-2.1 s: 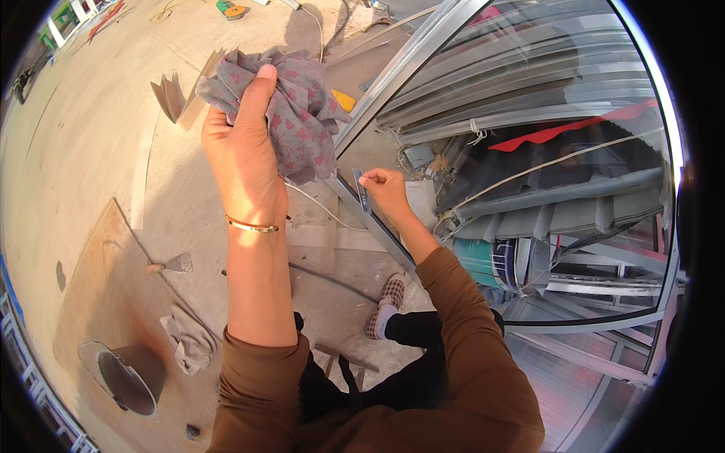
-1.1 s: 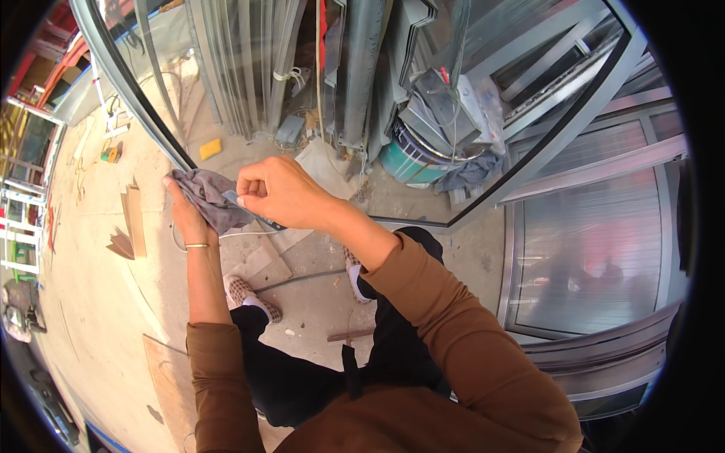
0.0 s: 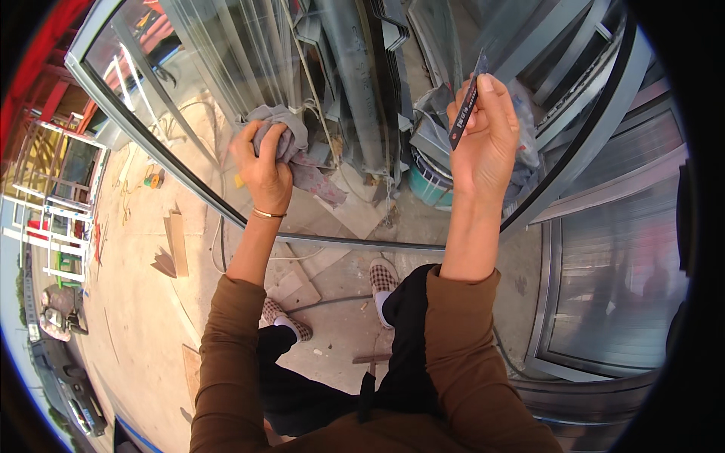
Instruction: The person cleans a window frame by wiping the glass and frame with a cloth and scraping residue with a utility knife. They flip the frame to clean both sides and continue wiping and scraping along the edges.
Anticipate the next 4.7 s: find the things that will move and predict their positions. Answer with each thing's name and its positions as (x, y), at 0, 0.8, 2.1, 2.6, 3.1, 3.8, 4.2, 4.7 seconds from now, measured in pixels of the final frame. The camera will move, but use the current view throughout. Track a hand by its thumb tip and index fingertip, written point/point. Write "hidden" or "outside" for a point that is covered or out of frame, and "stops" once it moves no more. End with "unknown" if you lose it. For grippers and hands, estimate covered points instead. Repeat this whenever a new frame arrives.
grey patterned cloth: (285, 138) (158, 58) outside outside (217, 202) (230, 220) stops
utility knife blade: (466, 104) (469, 104) hidden (597, 146) outside outside outside outside
left hand: (281, 158)/(287, 136) (171, 58)/(138, 65) (554, 15)/(595, 7) outside (212, 198)/(202, 187) (223, 217)/(216, 207) (221, 213)/(215, 204) (225, 212)/(218, 201)
right hand: (486, 82)/(477, 80) (489, 81)/(484, 78) (637, 178)/(633, 172) (615, 132)/(613, 126) outside outside outside outside

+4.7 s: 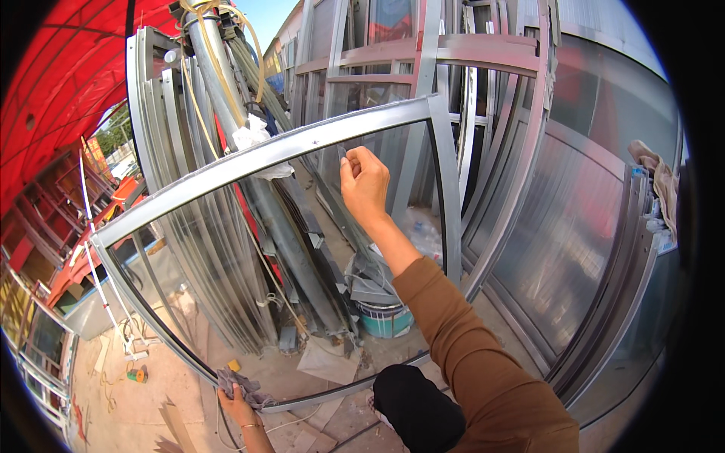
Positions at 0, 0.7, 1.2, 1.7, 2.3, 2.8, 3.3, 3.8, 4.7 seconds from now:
utility knife blade: (342, 159) (338, 154) (337, 151) (340, 150) (338, 147) (339, 148) (338, 150) (333, 154) (325, 161)

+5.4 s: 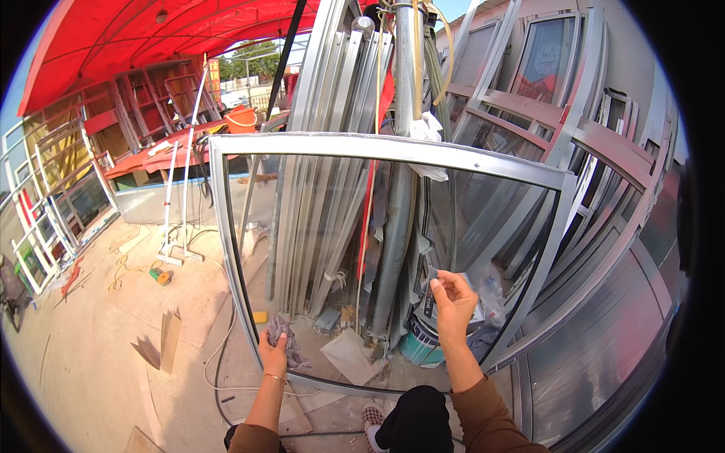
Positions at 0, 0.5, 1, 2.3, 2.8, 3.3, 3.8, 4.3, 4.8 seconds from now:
grey patterned cloth: (282, 337) (285, 337) (271, 354) (190, 423) (153, 288) (152, 256) (75, 344) (54, 285) (42, 314)
utility knife blade: (431, 292) (363, 332) (344, 338) (373, 158) (357, 167) (322, 187) (245, 327) (232, 377) (240, 376)
aluminium-framed glass window: (379, 272) (379, 272) (379, 272) (328, 275) (263, 271) (253, 271) (187, 248) (199, 220) (203, 267)
left hand: (285, 334)/(275, 326) (285, 333)/(275, 325) (271, 350)/(263, 343) (193, 421)/(187, 423) (155, 284)/(153, 296) (154, 235)/(152, 257) (77, 320)/(87, 340) (40, 261)/(47, 299) (20, 310)/(37, 330)
right hand: (432, 281)/(434, 275) (366, 324)/(367, 321) (346, 326)/(347, 324) (367, 145)/(367, 148) (348, 160)/(347, 163) (319, 178)/(316, 184) (237, 320)/(239, 325) (228, 368)/(232, 369) (240, 371)/(243, 372)

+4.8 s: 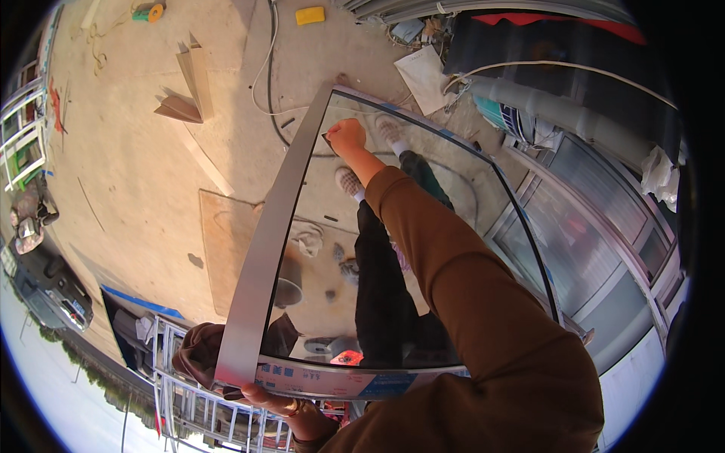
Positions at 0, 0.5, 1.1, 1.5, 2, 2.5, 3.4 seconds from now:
utility knife blade: (328, 142) (328, 157) (321, 220) (324, 240) (313, 245) (301, 298) (287, 332)
aluminium-framed glass window: (397, 238) (391, 240) (387, 252) (377, 261) (374, 264) (372, 283) (361, 285)
left hand: (245, 401)/(221, 364) (279, 402)/(238, 378) (252, 391)/(233, 351) (240, 396)/(234, 342) (246, 403)/(242, 352) (244, 410)/(235, 344) (231, 391)/(252, 326)
right hand: (328, 135)/(330, 134) (323, 148)/(325, 147) (312, 206)/(312, 204) (318, 228)/(319, 225) (309, 234)/(310, 235) (297, 295)/(298, 290) (290, 331)/(288, 326)

